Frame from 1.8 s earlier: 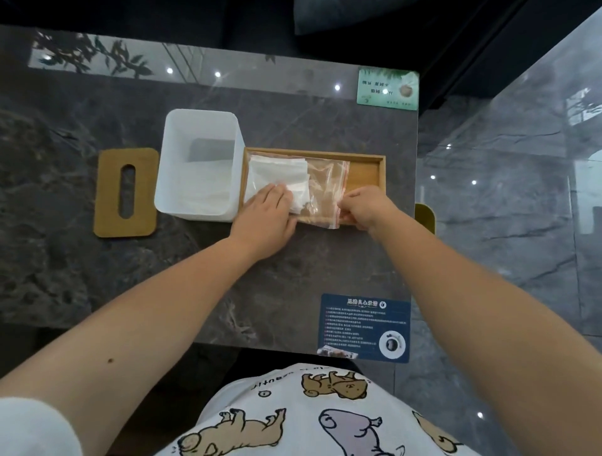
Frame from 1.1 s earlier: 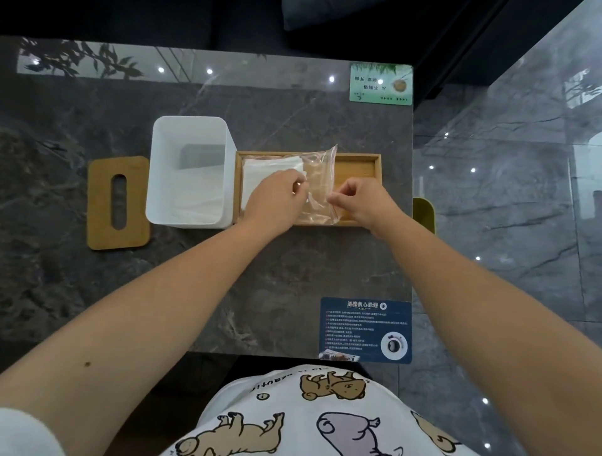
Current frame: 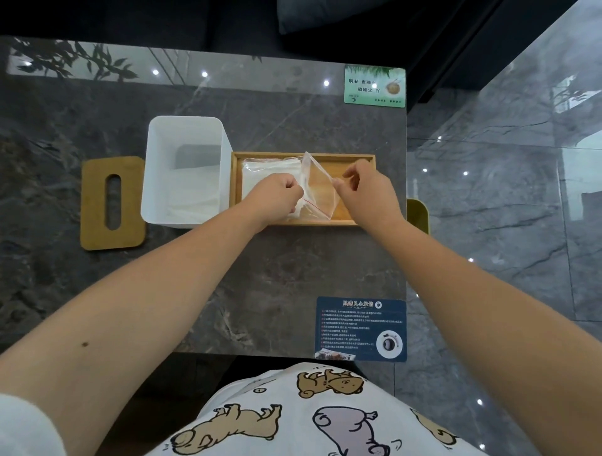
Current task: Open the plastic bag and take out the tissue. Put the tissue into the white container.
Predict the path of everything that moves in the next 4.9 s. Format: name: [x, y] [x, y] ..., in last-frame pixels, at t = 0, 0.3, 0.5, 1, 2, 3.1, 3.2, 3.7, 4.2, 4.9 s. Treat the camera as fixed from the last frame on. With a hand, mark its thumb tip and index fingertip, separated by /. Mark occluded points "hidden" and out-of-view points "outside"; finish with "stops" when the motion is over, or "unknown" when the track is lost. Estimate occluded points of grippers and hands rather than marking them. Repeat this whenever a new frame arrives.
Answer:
clear plastic zip bag: [293, 185] [290, 186] [284, 186] [286, 191] [283, 187] [296, 189] [294, 189] [294, 189] [296, 195] [207, 191]
stack of white tissues: [271, 179] [271, 180] [265, 182] [272, 189] [280, 188] [331, 188] [331, 188] [367, 195] [399, 178] [291, 210]
left hand: [297, 187]/[298, 199] [298, 192]/[301, 201] [305, 185]/[308, 196] [272, 204]/[268, 193] [278, 216]/[273, 191] [282, 208]/[268, 184] [282, 209]/[268, 184] [278, 211]/[265, 193] [302, 205]/[297, 195] [273, 199]/[280, 186]
right hand: [335, 178]/[343, 179] [328, 193]/[322, 187] [316, 190]/[308, 181] [329, 196]/[318, 193] [300, 184]/[302, 182] [348, 180]/[353, 177] [349, 180]/[354, 176] [385, 186]/[389, 184] [423, 191]/[427, 188] [321, 221]/[328, 211]

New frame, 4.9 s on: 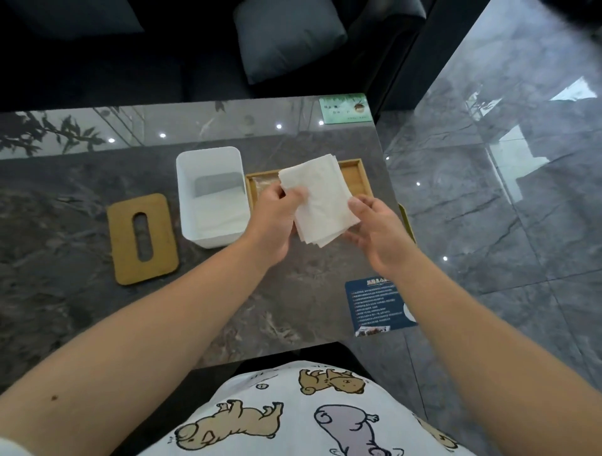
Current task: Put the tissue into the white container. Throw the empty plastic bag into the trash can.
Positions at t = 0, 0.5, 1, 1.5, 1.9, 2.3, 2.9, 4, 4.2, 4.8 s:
clear plastic zip bag: [266, 184] [266, 184] [266, 184] [266, 184] [266, 184] [266, 184] [266, 184] [285, 186] [298, 185] [309, 180]
stack of white tissues: [319, 199] [245, 209] [213, 201] [216, 204] [223, 209] [221, 205] [220, 212] [214, 209] stops
left hand: [305, 191]/[306, 182] [227, 197]/[230, 191] [191, 188]/[184, 193] [197, 191]/[187, 195] [201, 202]/[188, 190] [203, 208]/[195, 200] [207, 214]/[196, 223] [266, 216]/[259, 190] [285, 215]/[279, 189] [307, 210]/[295, 188]
right hand: [348, 199]/[345, 198] [260, 198]/[258, 195] [228, 193]/[227, 191] [225, 197]/[231, 201] [230, 200]/[235, 194] [240, 202]/[237, 195] [246, 209]/[242, 206] [297, 211]/[299, 191] [318, 206]/[320, 186] [335, 183]/[345, 178]

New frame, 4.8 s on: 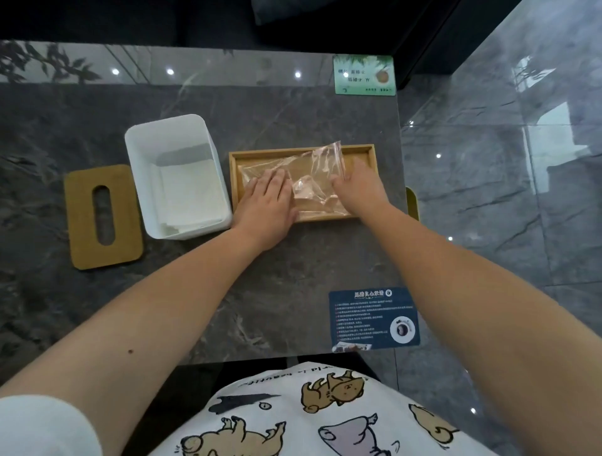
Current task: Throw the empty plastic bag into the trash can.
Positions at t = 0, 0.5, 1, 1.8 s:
clear plastic zip bag: [296, 181] [310, 189] [423, 189] [403, 222]
left hand: [298, 205]/[287, 175] [299, 207]/[296, 179] [372, 204]/[370, 182] [404, 189]/[403, 187]
right hand: [336, 174]/[349, 168] [354, 189]/[353, 194] [465, 215]/[462, 214] [420, 244]/[418, 242]

